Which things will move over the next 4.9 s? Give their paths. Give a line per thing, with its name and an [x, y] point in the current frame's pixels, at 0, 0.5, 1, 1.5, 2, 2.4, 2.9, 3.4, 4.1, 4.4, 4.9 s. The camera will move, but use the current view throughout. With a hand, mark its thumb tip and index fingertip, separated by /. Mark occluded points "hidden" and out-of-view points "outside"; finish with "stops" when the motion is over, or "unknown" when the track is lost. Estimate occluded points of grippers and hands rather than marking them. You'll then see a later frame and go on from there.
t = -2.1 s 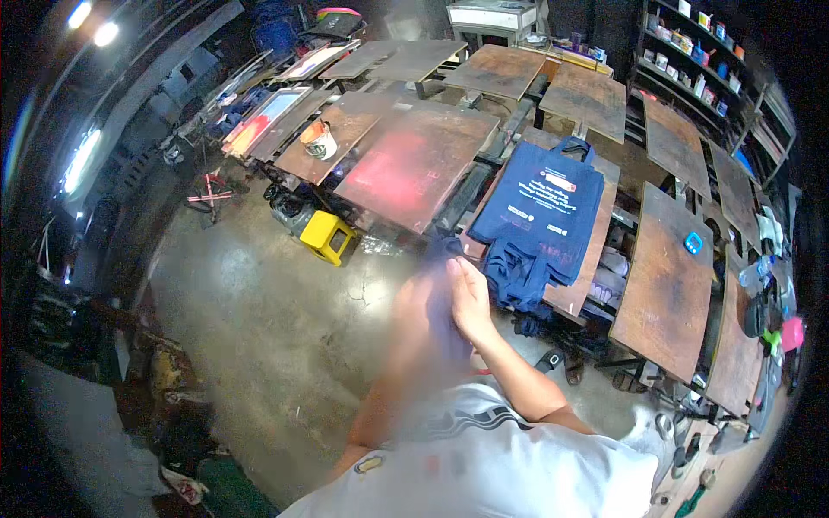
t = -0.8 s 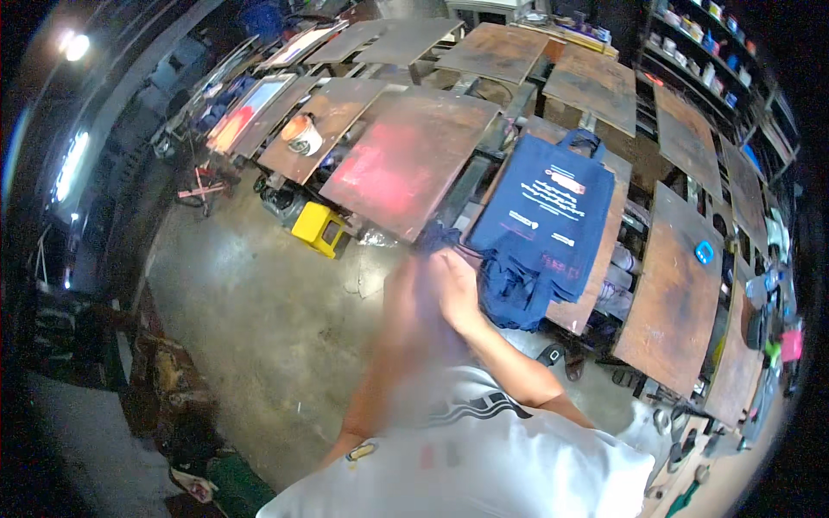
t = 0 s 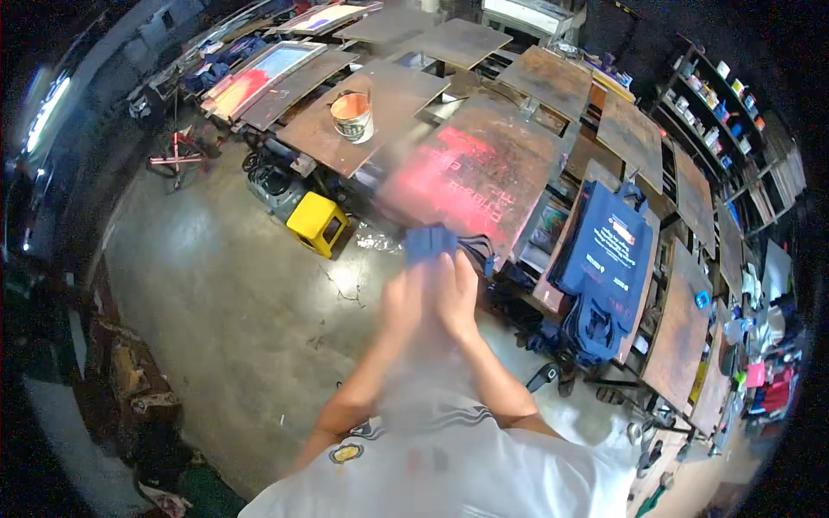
navy tote bag with white droplet logo: [430, 253] [402, 213] [421, 203] [492, 223] [542, 213] [570, 244] [579, 259] [564, 239] [538, 242] [519, 233] [525, 256]
left hand: [418, 269]/[424, 286] [386, 229]/[401, 236] [449, 225]/[444, 232] [508, 227]/[504, 234] [541, 219]/[524, 223] [573, 267]/[560, 271] [554, 262]/[552, 263] [557, 260]/[544, 260] [533, 260]/[528, 262] [511, 243]/[503, 243] [537, 273]/[535, 278]
right hand: [447, 257]/[438, 266] [417, 211]/[408, 213] [467, 226]/[467, 240] [527, 227]/[524, 239] [544, 266]/[546, 268] [573, 258]/[557, 264] [591, 260]/[572, 270] [570, 266]/[566, 270] [549, 244]/[545, 253] [534, 267]/[532, 269] [548, 262]/[542, 275]

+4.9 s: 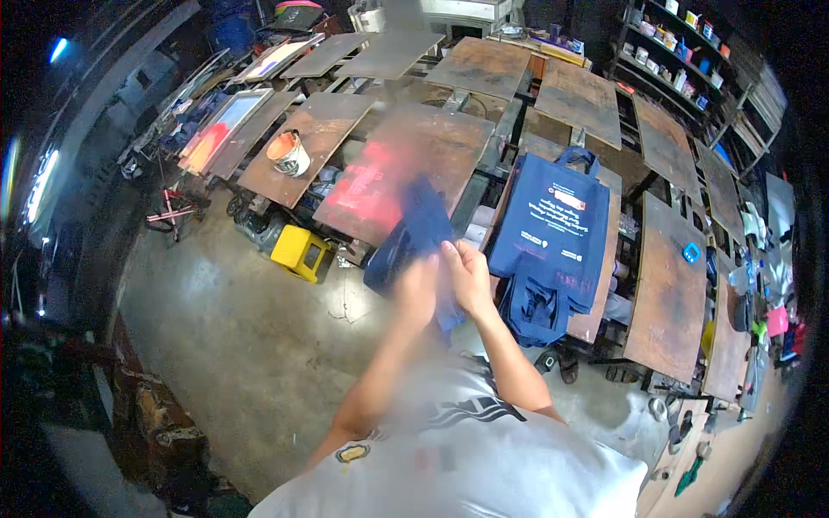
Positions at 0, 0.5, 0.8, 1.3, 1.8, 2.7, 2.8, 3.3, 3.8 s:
navy tote bag with white droplet logo: [417, 246] [444, 250] [440, 247] [441, 267] [410, 269] [285, 280] [277, 287] [285, 268] [310, 256]
left hand: [429, 261]/[437, 266] [447, 264]/[457, 263] [455, 263]/[456, 278] [451, 300]/[464, 306] [402, 298]/[413, 305] [280, 309]/[276, 294] [271, 303]/[268, 291] [282, 281]/[282, 273] [309, 280]/[296, 256]
right hand: [445, 246]/[445, 261] [467, 252]/[461, 266] [480, 264]/[483, 270] [478, 273]/[468, 285] [436, 272]/[435, 284] [293, 252]/[302, 269] [317, 220]/[319, 254] [327, 216]/[325, 236] [336, 238]/[319, 214]

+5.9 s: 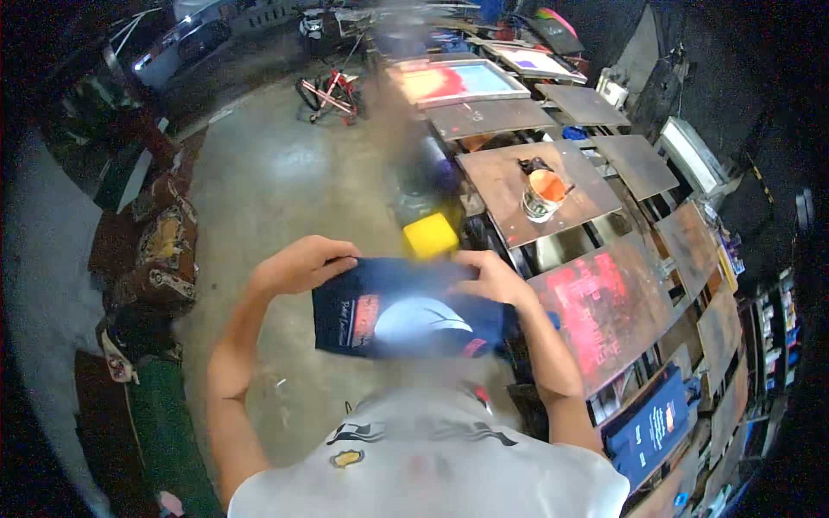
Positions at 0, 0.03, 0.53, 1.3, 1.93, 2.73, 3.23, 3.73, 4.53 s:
navy tote bag with white droplet logo: [412, 311] [408, 308] [456, 250] [609, 303] [591, 295] [567, 286] [548, 297] [550, 298] [555, 299]
left hand: [355, 267]/[359, 262] [346, 265]/[349, 260] [372, 220]/[376, 217] [567, 244]/[570, 238] [509, 308]/[509, 308] [511, 258]/[506, 260] [484, 286]/[485, 290] [490, 278]/[491, 283] [499, 266]/[494, 270]
right hand: [454, 293]/[451, 273] [457, 290]/[455, 273] [557, 247]/[562, 239] [696, 293]/[699, 288] [540, 259]/[538, 256] [582, 350]/[588, 357] [560, 358]/[561, 366] [551, 354]/[558, 364] [552, 371]/[560, 375]

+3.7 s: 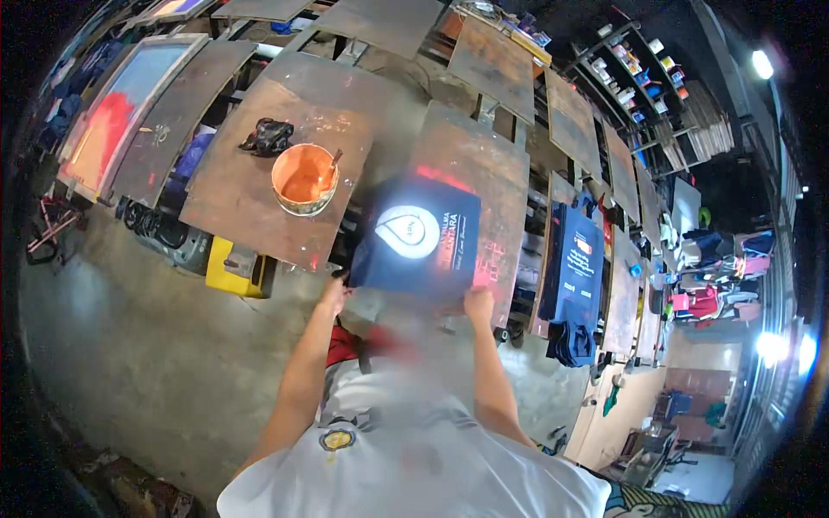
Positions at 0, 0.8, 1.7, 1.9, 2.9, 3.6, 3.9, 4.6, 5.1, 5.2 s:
navy tote bag with white droplet logo: [417, 238] [430, 248] [419, 244] [419, 243] [442, 249] [427, 246] stops
left hand: [345, 271]/[350, 272] [350, 271]/[347, 275] [324, 265]/[320, 267] [325, 265]/[320, 267] [396, 253]/[378, 230] [409, 253]/[401, 223] [416, 253]/[414, 221] [444, 277]/[459, 248] [456, 279]/[468, 261] [455, 279]/[467, 258]
right hand: [464, 290]/[476, 289] [481, 309]/[490, 304] [470, 311]/[479, 305] [473, 308]/[481, 303] [431, 283]/[446, 249] [435, 287]/[458, 245] [436, 282]/[451, 231] [458, 276]/[462, 241] [464, 265]/[473, 243] [462, 265]/[471, 242]

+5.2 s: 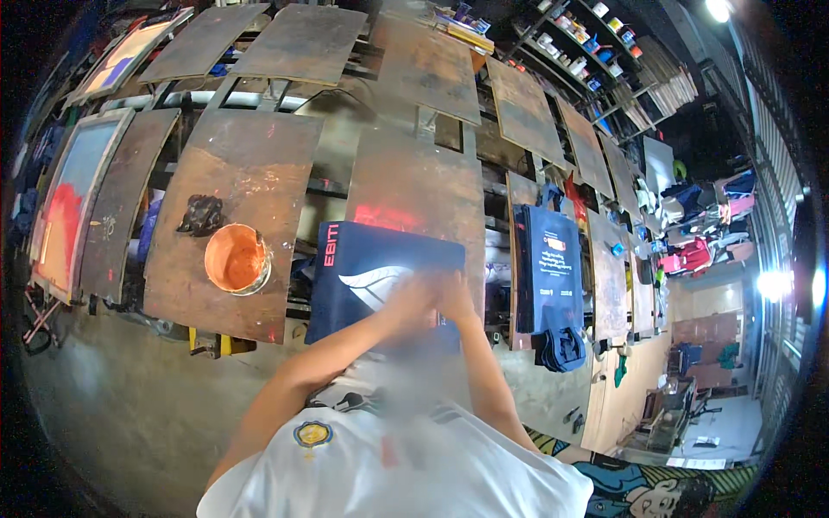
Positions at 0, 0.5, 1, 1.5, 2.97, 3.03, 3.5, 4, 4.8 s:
left hand: [426, 320]/[435, 295] [430, 297]/[435, 269] [352, 270]/[345, 243] [381, 316]/[372, 283] [348, 306]/[317, 307] [350, 304]/[319, 305] [378, 297]/[355, 272] [384, 279]/[387, 252] [375, 262]/[372, 235]
right hand: [435, 298]/[439, 273] [433, 293]/[440, 266] [432, 286]/[438, 260] [425, 298]/[436, 262] [422, 354]/[443, 290] [422, 352]/[444, 289] [413, 336]/[437, 288] [396, 328]/[419, 291] [434, 304]/[442, 285]

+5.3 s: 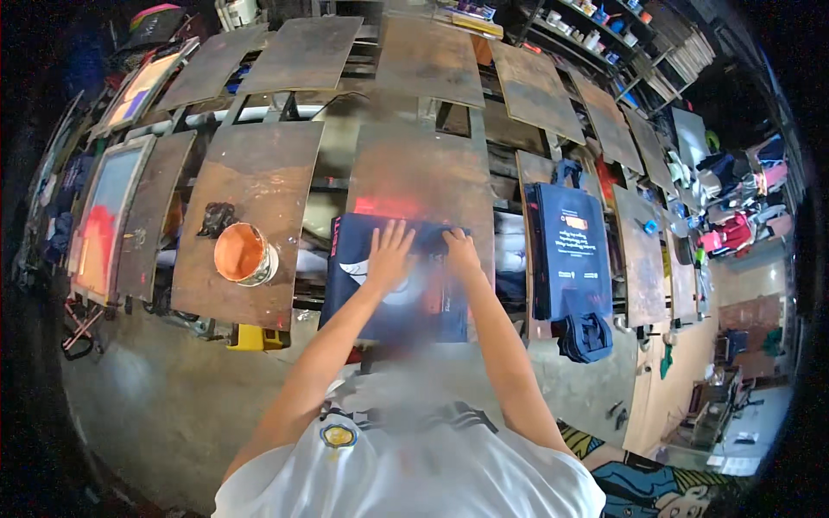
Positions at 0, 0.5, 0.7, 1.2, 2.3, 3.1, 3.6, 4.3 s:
left hand: [415, 257]/[410, 231] [338, 279]/[322, 254] [348, 297]/[327, 275] [352, 299]/[326, 278] [209, 403]/[204, 393] [142, 373]/[144, 367] [114, 375]/[116, 368] [100, 353]/[104, 348]
right hand: [450, 253]/[444, 233] [444, 250]/[441, 229] [439, 257]/[446, 228] [429, 341]/[435, 307] [192, 390]/[185, 372] [119, 305]/[114, 283] [126, 311]/[125, 284] [131, 315]/[132, 282]

